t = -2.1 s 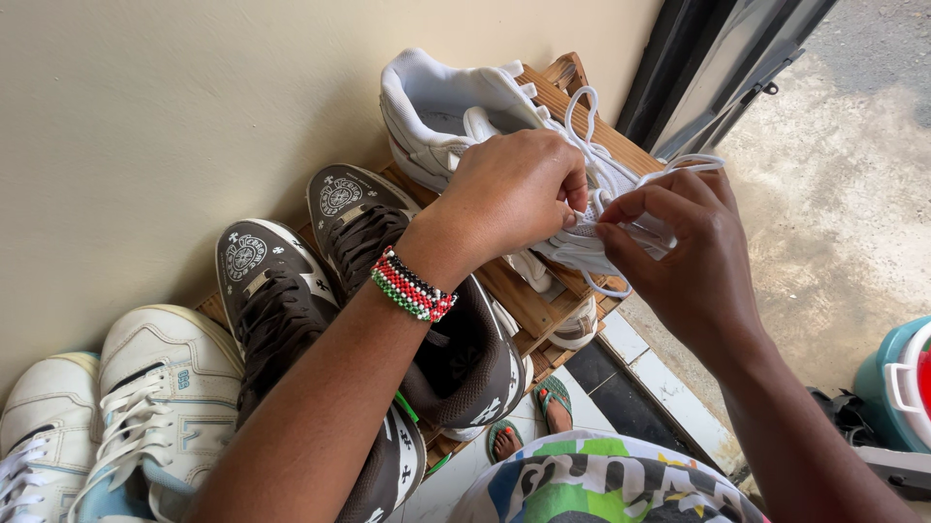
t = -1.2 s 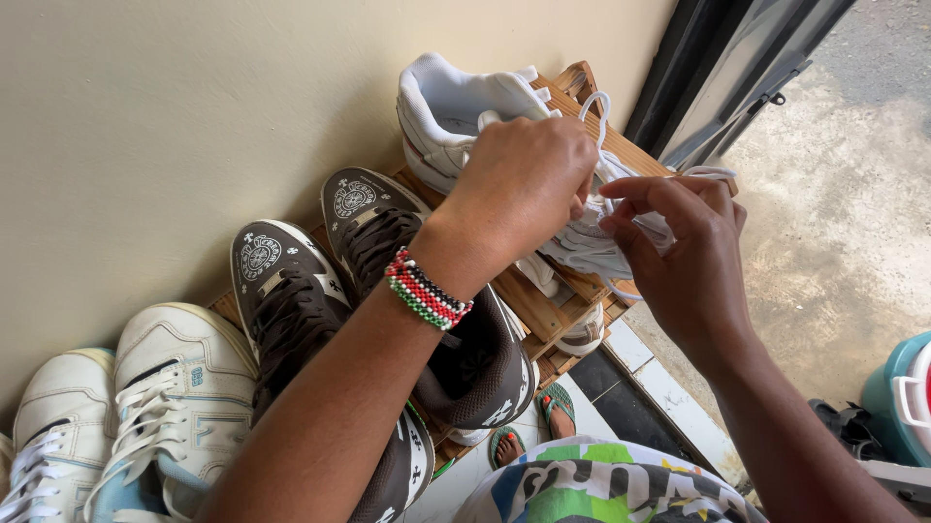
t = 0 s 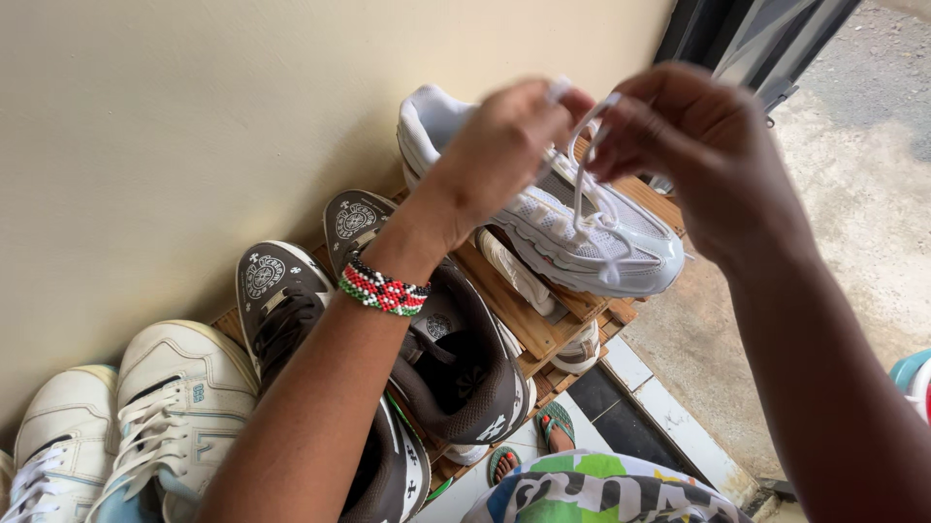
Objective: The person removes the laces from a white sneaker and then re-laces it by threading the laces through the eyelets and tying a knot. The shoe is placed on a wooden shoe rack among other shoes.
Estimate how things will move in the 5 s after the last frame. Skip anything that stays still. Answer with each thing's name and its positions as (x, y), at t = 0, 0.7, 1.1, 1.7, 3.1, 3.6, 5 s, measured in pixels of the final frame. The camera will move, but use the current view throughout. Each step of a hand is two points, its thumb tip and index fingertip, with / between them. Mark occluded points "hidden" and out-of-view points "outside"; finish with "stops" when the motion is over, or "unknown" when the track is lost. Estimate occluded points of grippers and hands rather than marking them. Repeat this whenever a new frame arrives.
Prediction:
white shoelace: (585, 167) (501, 115) (562, 113) (569, 165) (575, 221) (577, 213) (555, 228)
left hand: (557, 122)/(580, 130) outside (521, 81)/(528, 20) (572, 116)/(586, 160) (567, 206)/(572, 209) (553, 218)/(574, 213) (542, 180)/(540, 183)
right hand: (613, 116)/(600, 118) (603, 192)/(579, 172) (582, 171)/(567, 164) (581, 162)/(563, 116) (618, 154)/(619, 169) (603, 206)/(610, 195) (589, 211)/(600, 202)

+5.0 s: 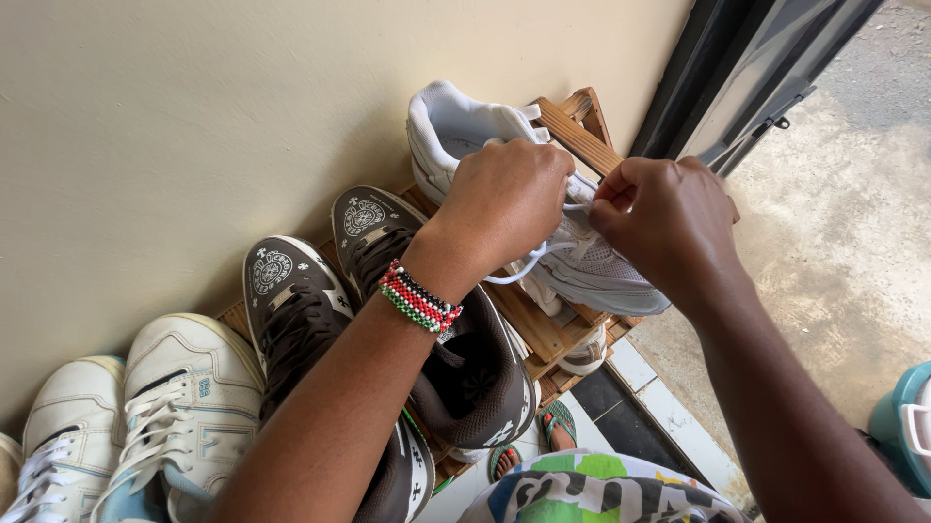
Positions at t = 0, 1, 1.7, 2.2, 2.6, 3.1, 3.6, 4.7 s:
white sneaker: (544, 206) (546, 201) (562, 228) stops
white shoelace: (564, 230) (595, 212) (568, 219) (583, 149) (607, 123) (564, 141) (506, 140) (565, 99)
left hand: (553, 180)/(551, 183) (583, 163)/(579, 169) (602, 107)/(587, 88) outside/(564, 0) (580, 88)/(603, 102) outside/(466, 16) (418, 13)/(422, 47) (477, 25)/(475, 57)
right hand: (599, 213)/(611, 205) (604, 188)/(610, 171) (598, 137)/(592, 135) (582, 178)/(571, 174) outside (587, 153)/(574, 164) (594, 170)/(579, 162) (653, 101)/(638, 111)

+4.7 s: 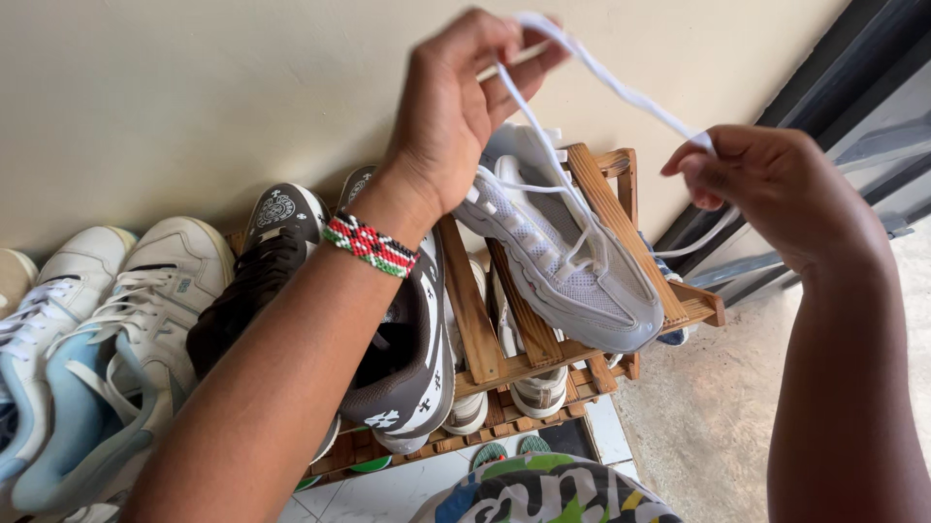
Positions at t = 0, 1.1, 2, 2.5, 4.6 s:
white sneaker: (556, 244) (550, 235) (527, 222) (525, 228) (539, 244)
white shoelace: (582, 131) (676, 279) (545, 199) (552, 211) (520, 193)
left hand: (506, 37)/(499, 64) (625, 184)/(585, 192) (515, 242)/(534, 211) (525, 241)/(532, 232) unknown
right hand: (674, 161)/(661, 168) (869, 69)/(857, 69) (573, 262)/(574, 244) (577, 267)/(580, 265) (512, 152)/(501, 172)

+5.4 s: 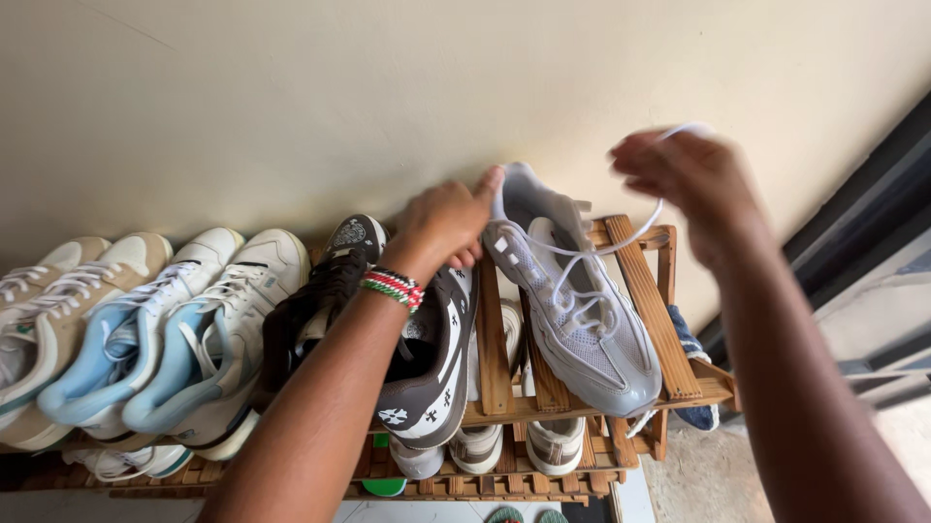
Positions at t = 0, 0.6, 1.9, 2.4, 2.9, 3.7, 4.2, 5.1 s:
white sneaker: (564, 291) (552, 266) (534, 256) stops
white shoelace: (589, 254) (567, 252) (555, 254) (555, 260) (538, 274) (549, 218) (553, 238) (565, 255)
left hand: (496, 178)/(475, 220) (540, 188)/(523, 200) (510, 235)/(499, 250) (470, 215)/(458, 228) (581, 217)/(589, 167) (548, 136)/(569, 140) (585, 192)/(579, 212) (597, 245)/(587, 244)
right hand: (646, 146)/(633, 147) (628, 203)/(624, 195) (595, 253)/(595, 248) (665, 263)/(665, 260) (640, 216)/(643, 216) (630, 240)/(627, 232) (629, 249)/(627, 246) (616, 247)/(607, 250)

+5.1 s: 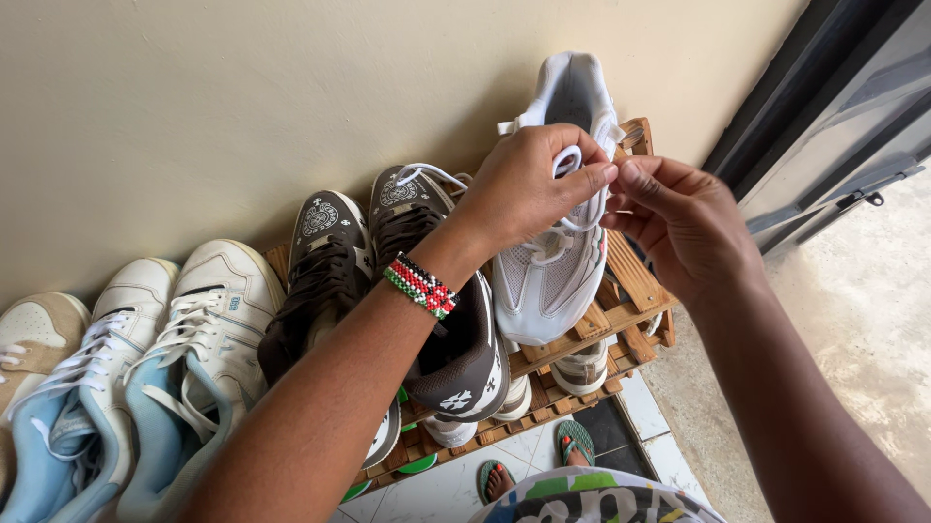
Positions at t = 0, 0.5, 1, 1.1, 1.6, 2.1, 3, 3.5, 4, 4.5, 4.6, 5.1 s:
white shoelace: (575, 196) (575, 176) (559, 197) (560, 200) (567, 236) (561, 236) (565, 222) (603, 174) (540, 172) (560, 146) (557, 146) (574, 168)
left hand: (615, 174)/(596, 176) (612, 178)/(603, 145) (606, 176)/(589, 171) (597, 177)/(583, 176) (577, 187)/(556, 208) (577, 183)/(560, 216) (569, 199)/(575, 206) (608, 183)/(601, 169) (541, 59)/(555, 70) (576, 80)/(599, 105) (565, 61)/(590, 98) (519, 110)/(528, 83)
right hand: (629, 170)/(617, 176) (616, 174)/(596, 170) (602, 194)/(590, 196) (599, 203)/(589, 208) (587, 231)/(588, 234) (583, 223)/(587, 228) (587, 201)/(597, 201) (693, 83)/(679, 90) (615, 150)/(603, 148) (587, 171)/(588, 134) (584, 186)/(580, 174) (689, 130)/(669, 134)

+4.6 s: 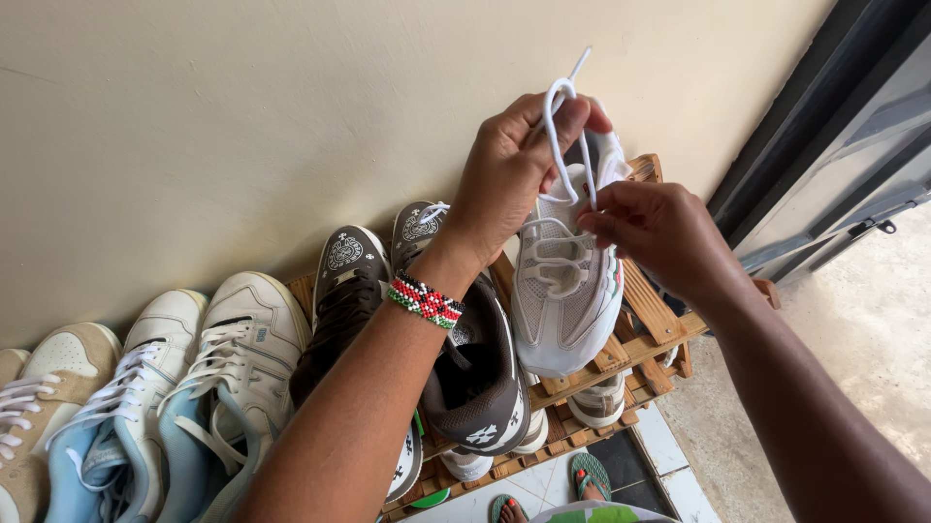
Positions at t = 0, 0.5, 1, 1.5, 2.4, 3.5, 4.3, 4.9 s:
white shoelace: (564, 182) (581, 202) (585, 244) (571, 188) (554, 220) (552, 271) (591, 270) (563, 293)
left hand: (570, 110)/(594, 140) (529, 151)/(537, 127) (482, 228)/(476, 222) (534, 87)/(538, 132) (572, 119)/(583, 160) (552, 200)/(533, 136) (563, 164)/(568, 161) (537, 220)/(547, 219)
right hand: (590, 218)/(586, 206) (688, 167)/(669, 169) (713, 152)/(713, 141) (613, 165)/(599, 179) (548, 237)/(531, 232) (585, 220)/(571, 207) (643, 151)/(633, 151) (559, 241)/(573, 232)

